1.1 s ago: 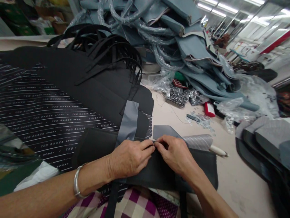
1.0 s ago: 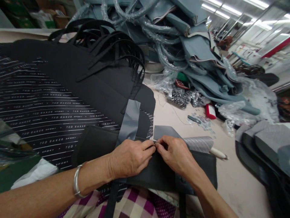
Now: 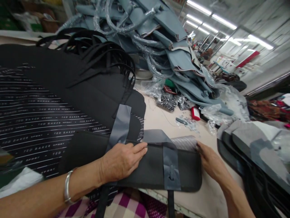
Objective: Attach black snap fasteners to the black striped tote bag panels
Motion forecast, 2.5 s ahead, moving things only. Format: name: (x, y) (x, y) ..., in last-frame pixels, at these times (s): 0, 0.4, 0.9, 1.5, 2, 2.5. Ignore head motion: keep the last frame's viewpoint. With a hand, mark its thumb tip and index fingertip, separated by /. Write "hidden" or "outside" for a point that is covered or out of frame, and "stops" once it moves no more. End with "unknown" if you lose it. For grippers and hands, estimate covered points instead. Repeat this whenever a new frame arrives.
black tote panel with long gray tape strips: (143, 165) (142, 166) (141, 168) (140, 168) (140, 171) (140, 171)
white-handled pressing tool: (212, 149) (225, 148) (163, 145) (162, 144) (145, 147) (121, 134)
left hand: (138, 158)/(146, 151) (138, 158)/(146, 152) (139, 159)/(144, 153) (139, 159)/(145, 153) (137, 158)/(141, 157) (139, 157)/(141, 156)
right hand: (198, 152)/(193, 143) (221, 151)/(222, 146) (182, 128)/(179, 140) (183, 128)/(177, 141) (135, 143)/(140, 158) (112, 128)/(120, 143)

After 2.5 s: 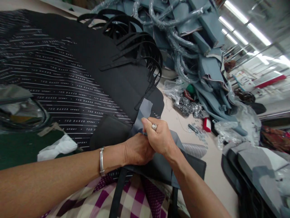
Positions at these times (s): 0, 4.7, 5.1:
black tote panel with long gray tape strips: (152, 163) (231, 152) (231, 152)
black striped tote panel with short gray tape strips: (93, 82) (156, 150) (142, 160)
white-handled pressing tool: (152, 127) (226, 187) (226, 187)
small black snap fastener: hidden (243, 206) (162, 165)
left hand: (152, 151)/(154, 151) (182, 132)/(177, 131) (162, 143)/(158, 141)
right hand: (142, 120)/(145, 134) (232, 206)/(225, 199) (164, 168)/(159, 166)

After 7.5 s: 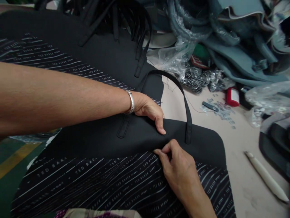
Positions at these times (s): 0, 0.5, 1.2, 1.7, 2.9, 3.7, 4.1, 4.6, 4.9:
black striped tote panel with short gray tape strips: (145, 154) (144, 161) (146, 162) (146, 155) (144, 154) (165, 149) (158, 151) (168, 154) (169, 147)
left hand: (162, 138)/(162, 142) (164, 136)/(159, 141) (163, 134)/(158, 139) (163, 137)/(160, 140) (161, 138)/(158, 139) (180, 214)/(200, 205) unknown
right hand: (160, 150)/(166, 156) (160, 156)/(159, 158) (161, 157)/(163, 160) (159, 152)/(161, 159) (159, 149)/(161, 157) (236, 185)/(218, 169) (205, 202)/(185, 167) (212, 154)/(203, 144) (190, 101)/(186, 94)

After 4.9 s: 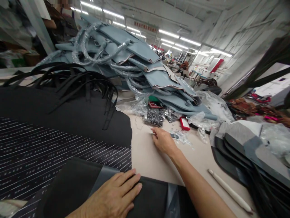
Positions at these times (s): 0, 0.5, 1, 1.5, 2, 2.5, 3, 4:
black striped tote panel with short gray tape strips: (143, 197) (140, 206) (135, 214) (137, 214) (138, 207) (138, 213) (138, 214) (141, 203)
white-handled pressing tool: (230, 191) (230, 191) (230, 191) (230, 191) (225, 192) (171, 178) (167, 179) (127, 160)
small metal washer: hidden (152, 136) (140, 181) (142, 178) (141, 181) (140, 183) (139, 181) hidden
left hand: (128, 200)/(142, 188) (133, 203)/(142, 189) (133, 206)/(141, 192) (133, 206)/(143, 189) (132, 202)/(142, 191) (133, 205)/(142, 190) (131, 205)/(142, 189) (130, 207)/(134, 197)
right hand: (155, 136)/(151, 130) (154, 138)/(151, 136) (143, 181)/(142, 182) (144, 180)/(142, 173) (215, 178)/(218, 177) (190, 164)/(188, 185) (180, 159)/(180, 179) (100, 162)/(115, 177)

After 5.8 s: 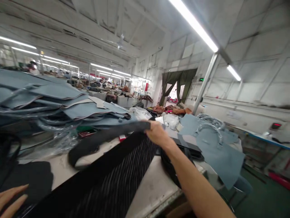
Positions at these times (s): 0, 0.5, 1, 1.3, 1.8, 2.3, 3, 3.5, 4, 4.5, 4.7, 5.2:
black striped tote panel with short gray tape strips: (109, 167) (143, 146) (162, 135) stops
clear plastic bag of black snap fasteners: (87, 147) (87, 147) (87, 147) (87, 147) (84, 148) (57, 171) outside outside outside outside outside outside

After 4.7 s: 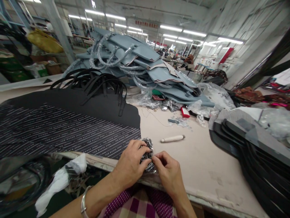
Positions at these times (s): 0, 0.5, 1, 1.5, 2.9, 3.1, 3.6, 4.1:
left hand: (147, 158)/(150, 152) (146, 155)/(147, 140) (147, 155)/(148, 139) (147, 153)/(147, 140) (139, 144)/(147, 133) (141, 141)/(145, 138) (143, 139)/(145, 142) (142, 140)/(144, 142)
right hand: (154, 157)/(154, 164) (154, 157)/(153, 153) (156, 159)/(154, 161) (159, 154)/(157, 155) (163, 146)/(160, 145) (154, 148)/(150, 144) (146, 147)/(144, 141) (144, 149)/(148, 137)

